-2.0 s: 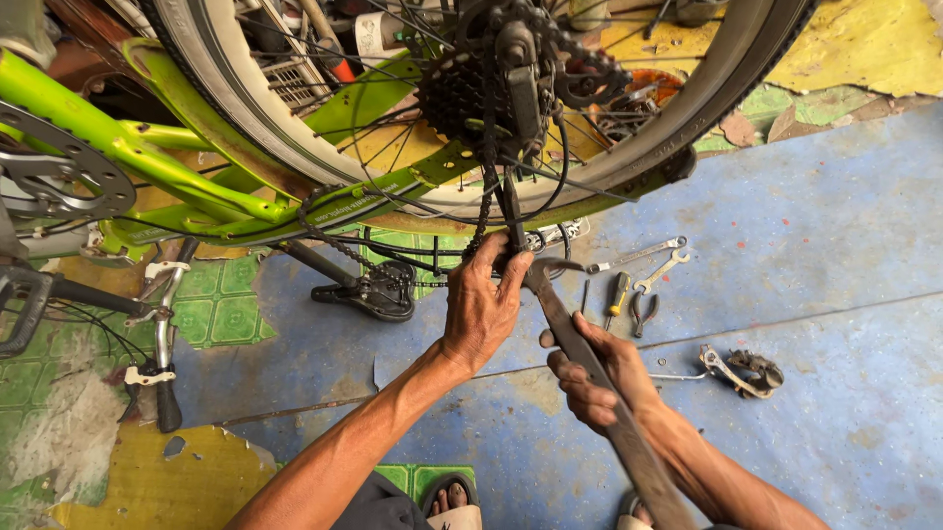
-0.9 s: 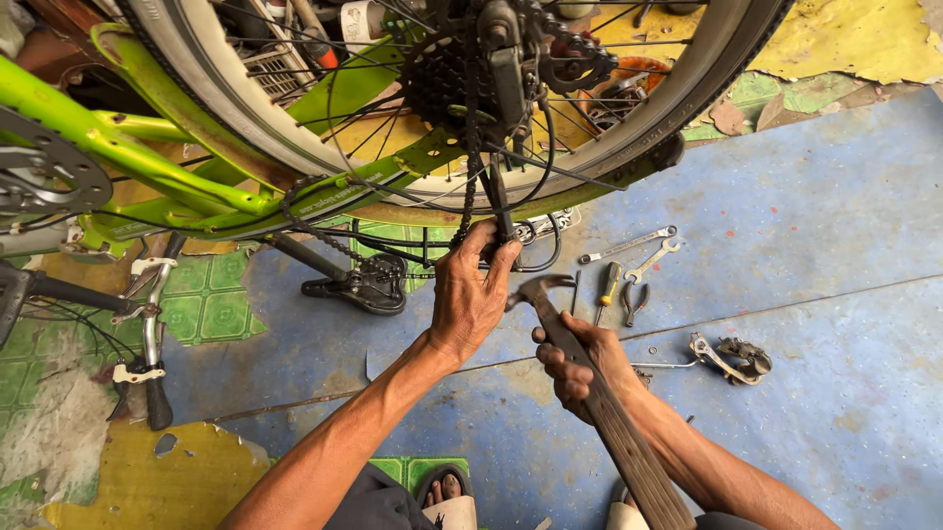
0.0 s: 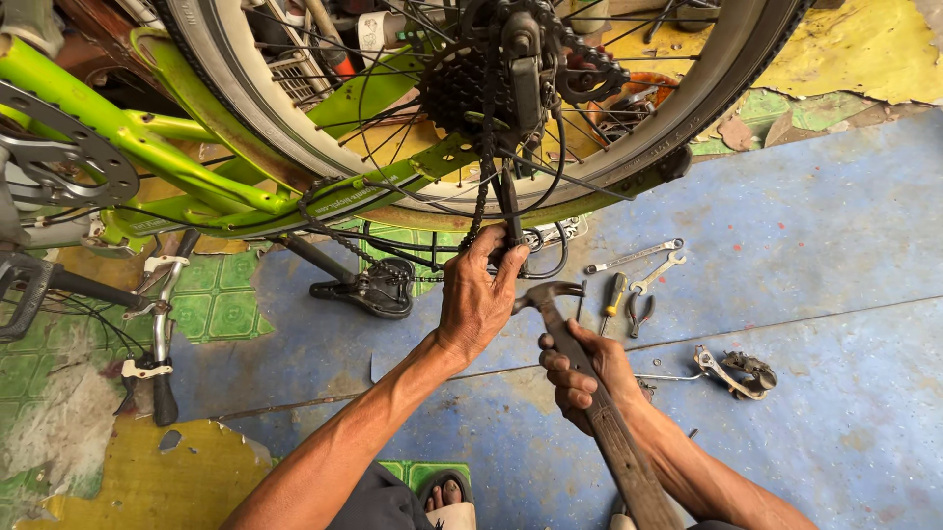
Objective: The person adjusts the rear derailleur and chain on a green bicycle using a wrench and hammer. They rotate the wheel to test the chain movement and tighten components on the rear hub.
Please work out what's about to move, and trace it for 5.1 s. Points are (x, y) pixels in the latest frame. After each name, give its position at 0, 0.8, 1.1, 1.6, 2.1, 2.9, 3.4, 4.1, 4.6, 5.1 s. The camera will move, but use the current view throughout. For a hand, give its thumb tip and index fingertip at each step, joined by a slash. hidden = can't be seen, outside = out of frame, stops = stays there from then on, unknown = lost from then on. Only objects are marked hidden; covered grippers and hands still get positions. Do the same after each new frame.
claw hammer with wooden handle: (595, 400) (595, 399) (597, 397) (641, 352) (664, 315) (678, 281) (657, 295) (654, 299) (646, 311) (617, 334)
flat metal chisel: (511, 215) (508, 211) (522, 233) (581, 248) (610, 234) (614, 204) (550, 163) (545, 168) (541, 164) (537, 163)
left hand: (524, 246)/(517, 242) (523, 244)/(517, 239) (532, 267)/(523, 266) (603, 283)/(597, 280) (618, 273)/(605, 263) (622, 218)/(633, 189) (632, 200)/(648, 175) (631, 204)/(644, 177) (629, 213)/(638, 196) (622, 220)/(630, 207)
right hand: (573, 318)/(553, 340) (571, 319)/(555, 345) (585, 312)/(565, 337) (642, 302)/(614, 309) (657, 269)/(646, 285) (706, 237)/(657, 233) (704, 256)/(633, 249) (703, 260)/(635, 253) (692, 271)/(624, 262) (674, 286)/(621, 288)

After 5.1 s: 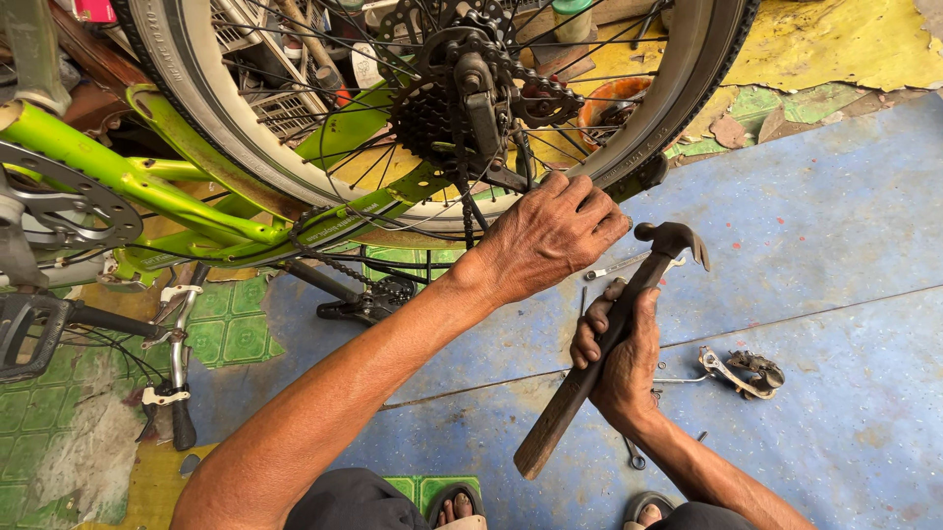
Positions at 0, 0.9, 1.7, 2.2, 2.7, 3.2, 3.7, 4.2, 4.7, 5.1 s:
claw hammer with wooden handle: (604, 342) (590, 354) (600, 340) (623, 338) (604, 353) (580, 364) (609, 348) (622, 362) (700, 319) (738, 349)
flat metal chisel: (513, 181) (510, 182) (513, 183) (517, 187) (514, 186) (509, 183) (516, 189) (551, 288) (654, 269) (683, 264)
left hand: (598, 231)/(605, 218) (591, 232)/(597, 223) (589, 236)/(594, 228) (591, 234)/(595, 229) (587, 235)/(592, 227) (583, 234)/(590, 223) (584, 236)/(590, 225) (592, 324)/(602, 305) (509, 299)/(519, 282) (454, 195)/(420, 159)
right hand: (656, 291)/(607, 296) (643, 292)/(602, 320) (635, 289)/(600, 313) (659, 294)/(616, 312) (665, 310)/(617, 316) (630, 300)/(592, 322) (646, 300)/(605, 319) (641, 314)/(599, 318) (703, 275)/(692, 295) (737, 278)/(719, 305)

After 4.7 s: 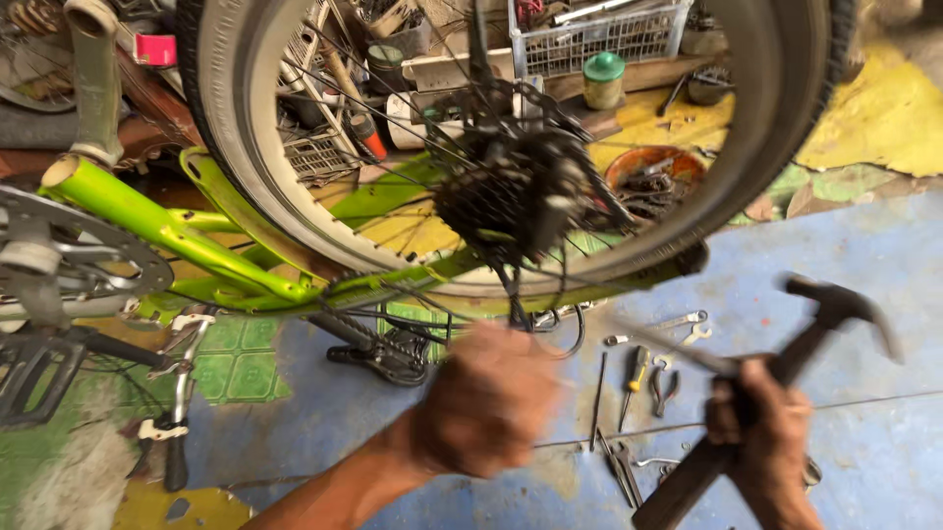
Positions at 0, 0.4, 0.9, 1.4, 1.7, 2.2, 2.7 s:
claw hammer with wooden handle: (740, 415) (781, 450) outside outside (578, 516) outside (581, 528)
flat metal chisel: (690, 355) (718, 349) (703, 464) (598, 477) (545, 483) (530, 480) (540, 480)
left hand: (548, 397)/(560, 379) (494, 277)/(463, 239) (475, 271)/(465, 246) (483, 277)/(475, 250) (479, 269)/(470, 253) (473, 274)/(457, 246) (470, 273)/(453, 242)
right hand: (743, 367)/(730, 387) (779, 371)/(758, 397) (747, 484)/(740, 508) (597, 481)/(590, 496) (565, 474)/(561, 497) (543, 500)/(567, 492) (548, 482)/(560, 496)

